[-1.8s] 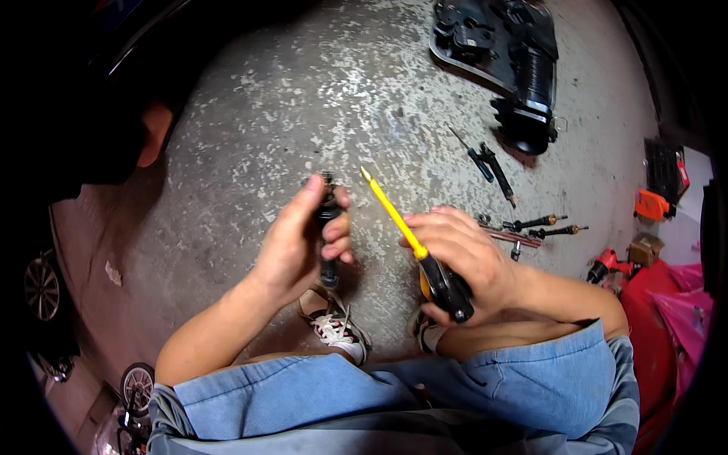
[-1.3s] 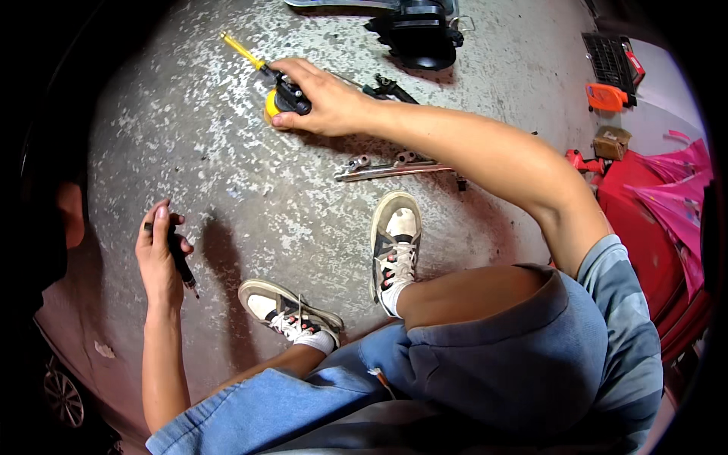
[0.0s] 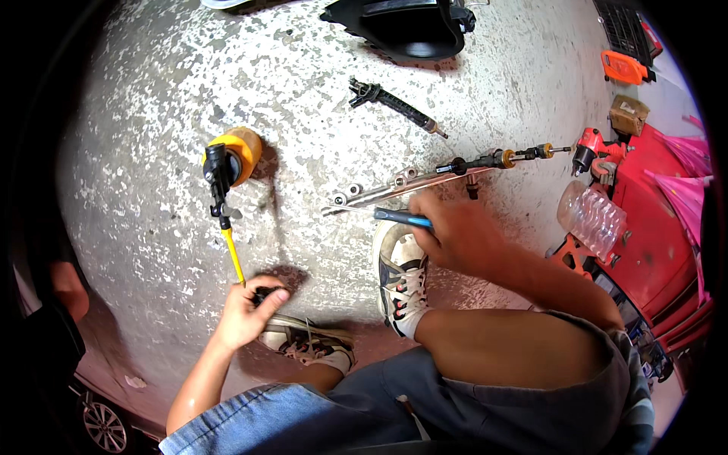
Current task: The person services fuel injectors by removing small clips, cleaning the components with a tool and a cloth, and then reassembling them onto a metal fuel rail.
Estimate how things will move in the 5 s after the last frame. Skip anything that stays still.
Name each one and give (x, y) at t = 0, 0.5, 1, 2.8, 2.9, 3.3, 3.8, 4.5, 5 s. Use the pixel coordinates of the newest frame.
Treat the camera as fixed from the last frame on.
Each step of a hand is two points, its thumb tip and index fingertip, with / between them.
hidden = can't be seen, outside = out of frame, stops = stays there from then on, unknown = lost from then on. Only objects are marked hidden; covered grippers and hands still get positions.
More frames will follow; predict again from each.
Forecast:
black fuel injector: (263, 296) (292, 277) (297, 266) (302, 272) (300, 273) (297, 280) (318, 268) (325, 253) (337, 254)
pick tool with blue and black handle: (392, 215) (405, 221) (396, 229) (352, 160) (351, 160) (361, 154) (458, 221) (449, 219) (451, 211)
left hand: (283, 295)/(281, 290) (313, 284)/(311, 273) (321, 275)/(320, 262) (301, 253)/(305, 250) (300, 252)/(304, 250) (308, 263)/(310, 260) (316, 251)/(319, 248) (331, 251)/(330, 243) (340, 253)/(331, 241)
right hand: (416, 228)/(417, 211) (437, 246)/(415, 226) (432, 257)/(409, 238) (377, 159)/(366, 137) (375, 160)/(367, 138) (380, 175)/(379, 160) (453, 239)/(458, 224) (462, 249)/(451, 226) (465, 234)/(464, 228)

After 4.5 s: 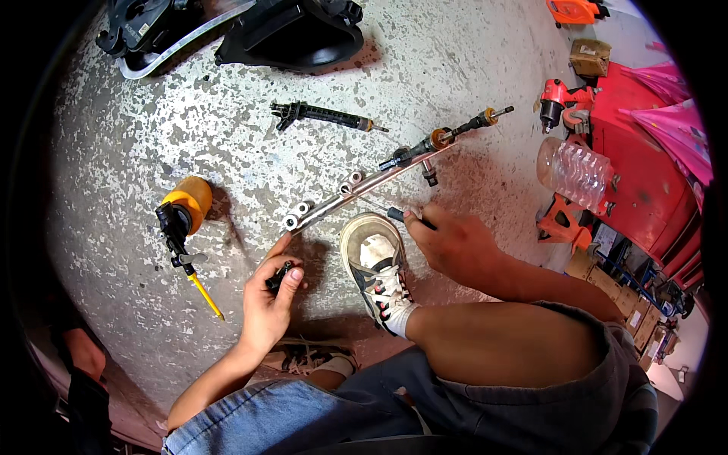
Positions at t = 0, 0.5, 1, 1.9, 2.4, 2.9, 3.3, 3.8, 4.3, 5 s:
black fuel injector: (280, 278) (293, 275) (304, 275) (278, 292) (276, 288) stops
pick tool with blue and black handle: (400, 215) (396, 208) (408, 223) (281, 198) (289, 209) (313, 207) stops
left hand: (297, 270)/(297, 262) (306, 270)/(298, 259) (314, 272)/(303, 265) (282, 263)/(269, 253) (269, 267)/(248, 248) (199, 411)/(184, 398) unknown
right hand: (428, 240)/(411, 219) (425, 225)/(422, 219) (425, 239)/(423, 228) (327, 199)/(310, 176) (341, 214)/(324, 191) (484, 206)/(470, 174) unknown

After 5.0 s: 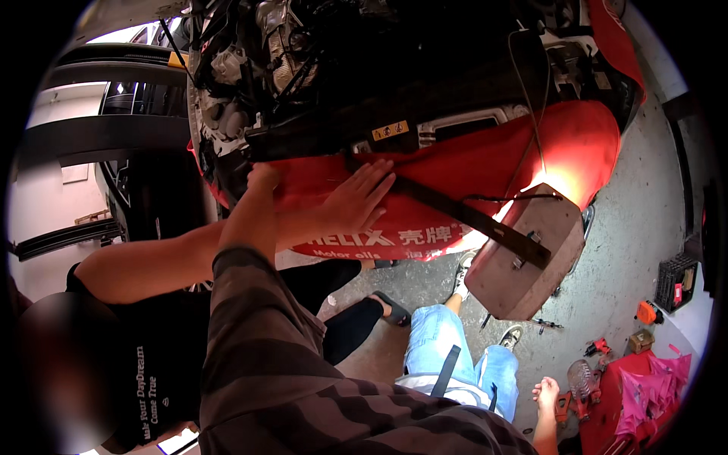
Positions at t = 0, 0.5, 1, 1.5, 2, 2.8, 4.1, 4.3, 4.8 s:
thin grey metal pick: hidden hidden hidden (536, 402) (534, 329) hidden (528, 319) (530, 321) (524, 331)
white tissue: hidden hidden hidden (532, 387) (506, 321) hidden hidden hidden hidden
left hand: (381, 211)/(391, 177) (383, 211)/(389, 177) (367, 208)/(372, 179) (522, 400)/(527, 399) (505, 322)/(502, 323) (522, 317)/(522, 314) (521, 318)/(520, 311) (519, 305)/(519, 301) (521, 301)/(520, 300)
right hand: (544, 378)/(543, 376) (542, 373)/(542, 369) (534, 378)/(536, 372) (536, 402)/(538, 392) (537, 335)/(538, 329) (532, 324)/(532, 322) (529, 323)/(529, 322) (530, 326)/(531, 325) (524, 327)/(527, 326)

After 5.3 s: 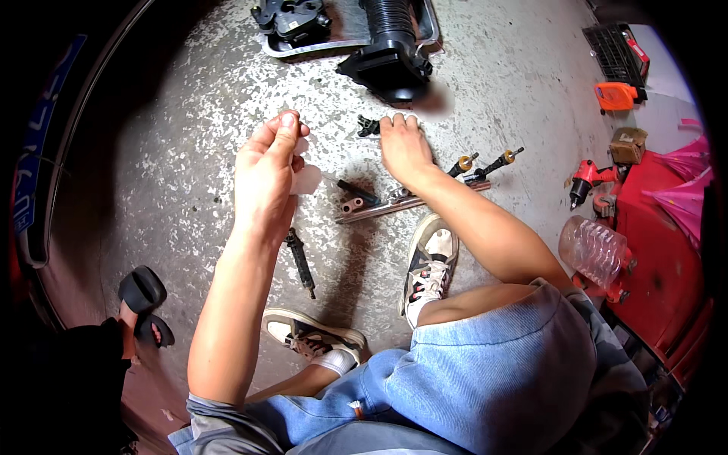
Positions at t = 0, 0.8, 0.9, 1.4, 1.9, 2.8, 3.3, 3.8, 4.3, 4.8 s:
black fuel injector: (384, 127) (316, 252) (313, 263) (329, 301) (355, 308) (351, 332) (358, 340) (357, 342) (355, 348) (347, 371)
thin grey metal pick: (409, 256) (375, 338) (377, 349) (385, 368) (400, 366) (406, 388) (427, 397) (440, 401) (452, 393) (451, 401)
white tissue: (305, 180) (184, 327) (174, 326) (165, 353) (187, 370) (197, 394) (183, 328) (181, 317) (204, 371) (194, 375)
small black O-ring: hidden (192, 251) (194, 276) (214, 348) (247, 377) (258, 396) (269, 394) (267, 384) (281, 374) (275, 396)
left hand: (288, 115)/(302, 117) (172, 269)/(201, 231) (179, 294)/(200, 255) (219, 371)/(201, 344) (258, 395)/(224, 376) (261, 409)/(236, 397) (265, 393)/(243, 401) (265, 385)/(241, 389) (279, 389)/(262, 373) (259, 398)/(263, 377)
right hand: (392, 143)/(391, 129) (333, 279)/(275, 238) (334, 289)/(273, 248) (352, 309)/(275, 290) (371, 302)/(284, 290) (365, 326)/(282, 319) (377, 344)/(304, 330) (387, 357)/(319, 325) (378, 372)/(317, 335) (368, 401)/(306, 372)

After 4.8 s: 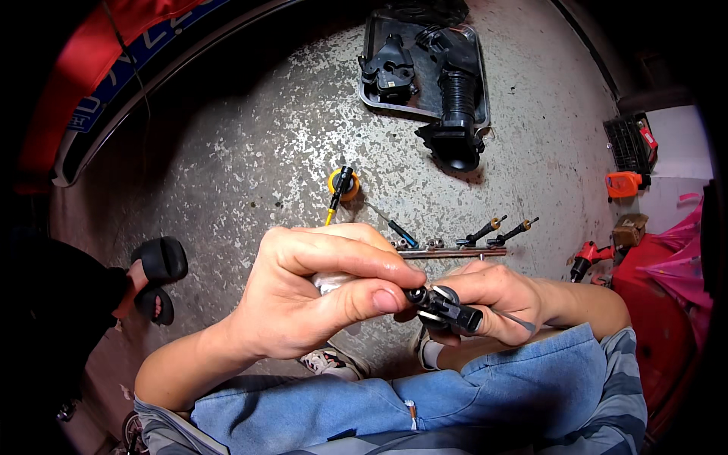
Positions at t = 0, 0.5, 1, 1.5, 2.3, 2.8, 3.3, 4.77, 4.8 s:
yellow oil can with long spout: (344, 184) (344, 184) (344, 184) (344, 184) (346, 182) (352, 192) (358, 211) (370, 233) (372, 235)
black fuel injector: (441, 309) (440, 306) (437, 293) (432, 276) (426, 261) (453, 265) (460, 252) (450, 210) (450, 211)
thin grey metal pick: (515, 320) (506, 332) (511, 298) (498, 264) (448, 241) (470, 247) hidden hidden hidden
white tissue: (332, 282) (338, 286) (336, 271) (302, 224) hidden hidden hidden (346, 190) (349, 190)
small black O-ring: (416, 296) (414, 291) (417, 265) hidden hidden hidden hidden hidden hidden
left hand: (398, 302)/(414, 278) (401, 302)/(401, 281) (399, 284)/(410, 244) (328, 184)/(338, 175) (340, 224)/(341, 160) (360, 210)/(348, 179) (356, 221)/(378, 199) (360, 242)/(394, 220) (361, 244)/(396, 222)
right hand: (458, 328)/(405, 313) (447, 322)/(405, 297) (452, 306)/(393, 299) (446, 276)/(391, 287) (420, 245)/(410, 264) (449, 249)/(440, 262) (456, 248)/(456, 260) (446, 210)/(449, 222) (447, 210)/(450, 222)

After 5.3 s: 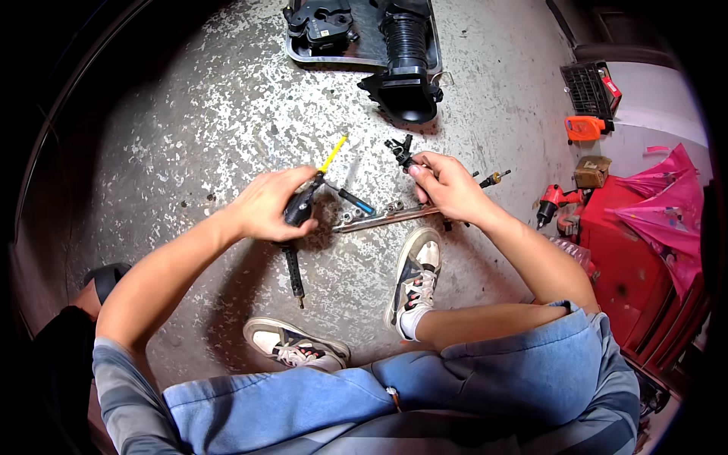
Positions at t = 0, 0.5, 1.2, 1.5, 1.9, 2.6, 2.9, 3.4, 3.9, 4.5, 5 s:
yellow oil can with long spout: (300, 205) (280, 258) (278, 266) (275, 254) (276, 255) (238, 193) stops
black fuel injector: (412, 166) (384, 154) (380, 158) (381, 153) (382, 154) (391, 169) (399, 191) (396, 202) (407, 197) (392, 207) (397, 205)
left hand: (307, 224)/(318, 177) (291, 269)/(304, 216) (290, 274)/(294, 228) (286, 264)/(289, 221) (286, 267)/(296, 217) (255, 214)/(218, 160) (345, 177)/(343, 125) (358, 238)/(338, 202) (357, 230)/(346, 200) (361, 231)/(345, 205) (362, 227)/(348, 201)
right hand: (410, 169)/(417, 182) (384, 165)/(387, 166) (377, 169)/(377, 169) (378, 166)/(378, 165) (380, 163)/(380, 167) (390, 180)/(394, 188) (408, 212)/(405, 196) (415, 191)/(417, 189) (422, 187)/(426, 184) (402, 197)/(405, 196) (409, 197)/(413, 197)

